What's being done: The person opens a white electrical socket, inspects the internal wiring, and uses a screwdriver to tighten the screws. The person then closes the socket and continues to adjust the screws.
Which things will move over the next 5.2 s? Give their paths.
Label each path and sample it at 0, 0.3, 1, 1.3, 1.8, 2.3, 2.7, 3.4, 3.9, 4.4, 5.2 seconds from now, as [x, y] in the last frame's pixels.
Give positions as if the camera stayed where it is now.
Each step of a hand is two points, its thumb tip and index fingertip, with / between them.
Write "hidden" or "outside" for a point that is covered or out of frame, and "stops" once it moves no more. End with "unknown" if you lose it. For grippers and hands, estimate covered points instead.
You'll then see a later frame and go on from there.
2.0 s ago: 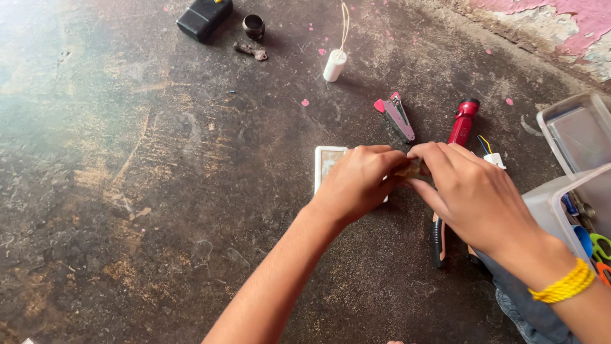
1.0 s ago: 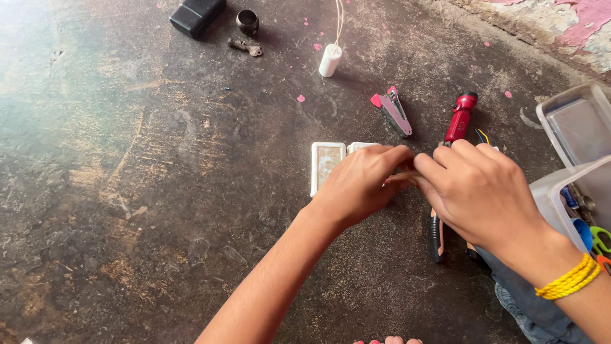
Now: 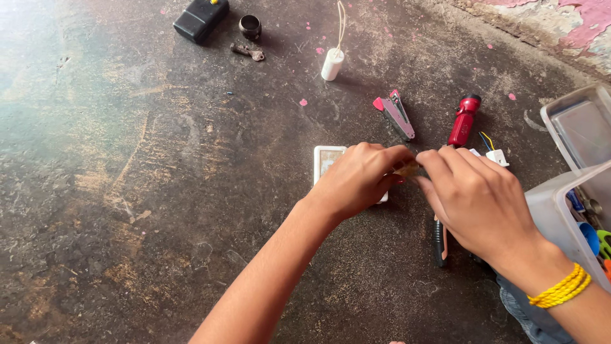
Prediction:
small red and amber screwdriver: [409, 169] [405, 179] [408, 177] [414, 177] [406, 181] [398, 185] [408, 189] [405, 182] [398, 187] [394, 187] [406, 189]
left hand: [405, 179]/[408, 157] [406, 186]/[406, 162] [406, 185]/[404, 169] [398, 189]/[403, 161] [355, 204]/[355, 155] [355, 204]/[356, 157] [356, 204]/[358, 157] [358, 204]/[357, 157] [357, 203]/[357, 156] [357, 204]/[357, 156] [401, 194]/[394, 189]
right hand: [420, 182]/[426, 162] [414, 186]/[428, 171] [411, 176]/[431, 176] [422, 185]/[434, 173] [419, 190]/[417, 176] [403, 196]/[413, 187] [413, 196]/[432, 190] [410, 193]/[420, 184] [402, 199]/[406, 186] [393, 190]/[415, 186] [415, 194]/[419, 184]

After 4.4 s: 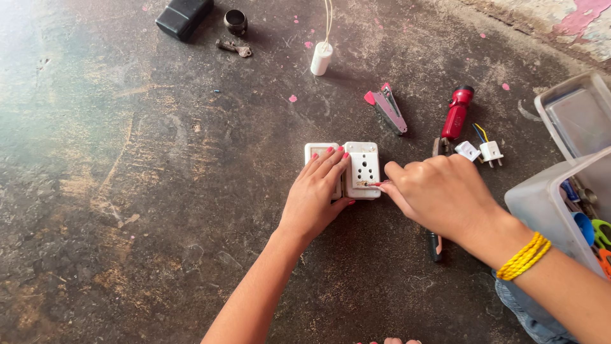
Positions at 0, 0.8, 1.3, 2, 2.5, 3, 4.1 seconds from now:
small red and amber screwdriver: [384, 184] [396, 187] [391, 174] [376, 177] [386, 179] [400, 171] [399, 173]
left hand: [349, 202]/[347, 154] [392, 192]/[384, 187] [359, 174]/[362, 156] [382, 185]/[376, 170] [389, 196]/[388, 178] [388, 181]/[395, 167] [398, 180]/[395, 166]
right hand: [383, 187]/[404, 183] [404, 191]/[408, 181] [391, 172]/[420, 170] [377, 177]/[398, 170] [391, 184]/[416, 182] [406, 180]/[416, 166] [403, 185]/[413, 164]

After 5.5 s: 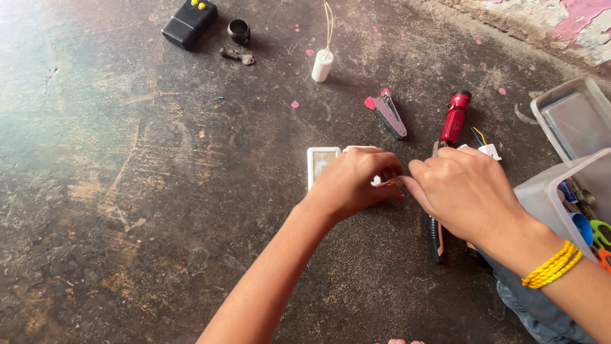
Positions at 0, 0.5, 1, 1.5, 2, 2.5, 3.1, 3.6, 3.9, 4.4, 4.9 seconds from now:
small red and amber screwdriver: [394, 183] [399, 173] [392, 173] [379, 177] [406, 178] [400, 184] [397, 182] [389, 181] [388, 179] [393, 178] [396, 178]
left hand: [401, 190]/[394, 174] [396, 180]/[394, 171] [388, 182]/[384, 171] [381, 189]/[381, 173] [364, 196]/[361, 158] [355, 197]/[349, 161] stops
right hand: [406, 184]/[428, 183] [403, 183]/[418, 171] [400, 187]/[406, 171] [381, 179]/[399, 173] [422, 180]/[419, 169] [420, 193]/[411, 177] [410, 186]/[412, 178] [401, 189]/[397, 176] [396, 184]/[396, 172] [408, 183]/[406, 170] [413, 183]/[413, 170]

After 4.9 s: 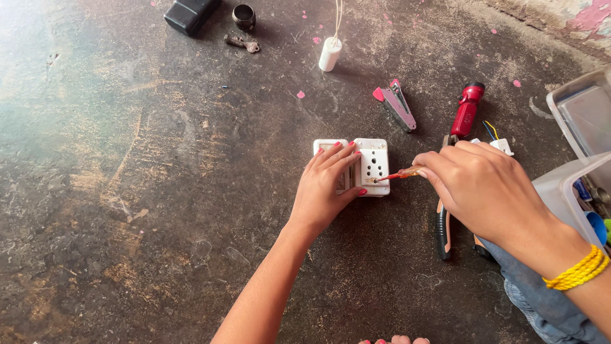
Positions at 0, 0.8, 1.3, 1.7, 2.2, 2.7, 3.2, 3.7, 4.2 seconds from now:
small red and amber screwdriver: [408, 172] [406, 175] [402, 177] [395, 180] [394, 181] [385, 179] [400, 182] [389, 182] [407, 147]
right hand: [425, 178]/[425, 165] [419, 180]/[420, 168] [413, 183]/[415, 169] [417, 186]/[414, 186] [415, 187]/[406, 171] [384, 181]/[406, 162] [404, 189]/[431, 181] [396, 186]/[416, 175] [408, 153]/[413, 143]

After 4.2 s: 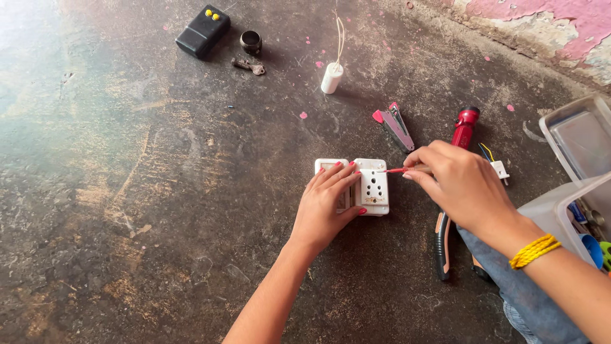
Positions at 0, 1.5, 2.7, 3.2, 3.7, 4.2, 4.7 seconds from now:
small red and amber screwdriver: [407, 169] [390, 162] [388, 176] [386, 170] stops
right hand: [408, 175]/[413, 165] [391, 163]/[393, 150] [397, 190]/[397, 169] [389, 170]/[402, 168] [396, 166]/[398, 160] [395, 164]/[391, 161] [388, 161]/[386, 150]

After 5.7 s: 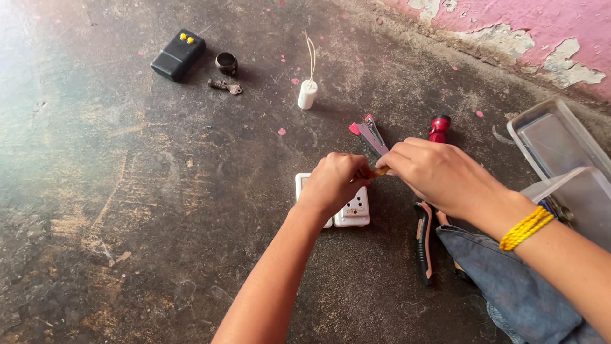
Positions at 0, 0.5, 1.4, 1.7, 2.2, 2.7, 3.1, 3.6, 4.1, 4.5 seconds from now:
small red and amber screwdriver: [380, 171] [370, 163] [391, 170] [383, 168] [376, 167] [378, 163] [382, 173] [380, 169] [373, 164] [379, 168]
left hand: [369, 180]/[368, 172] [375, 170]/[372, 156] [394, 170]/[390, 154] [385, 178]/[378, 162] [375, 169]/[378, 142] [381, 174]/[378, 159] [384, 182]/[382, 164] [378, 168]/[379, 149] [381, 173]/[378, 159] [381, 180]/[379, 165]
right hand: [399, 170]/[388, 163] [376, 166]/[386, 155] [411, 171]/[402, 157] [388, 172]/[405, 162] [385, 181]/[388, 157] [384, 172]/[399, 156] [390, 176]/[404, 174] [389, 178]/[393, 158] [382, 165]/[410, 176] [392, 170]/[405, 165]

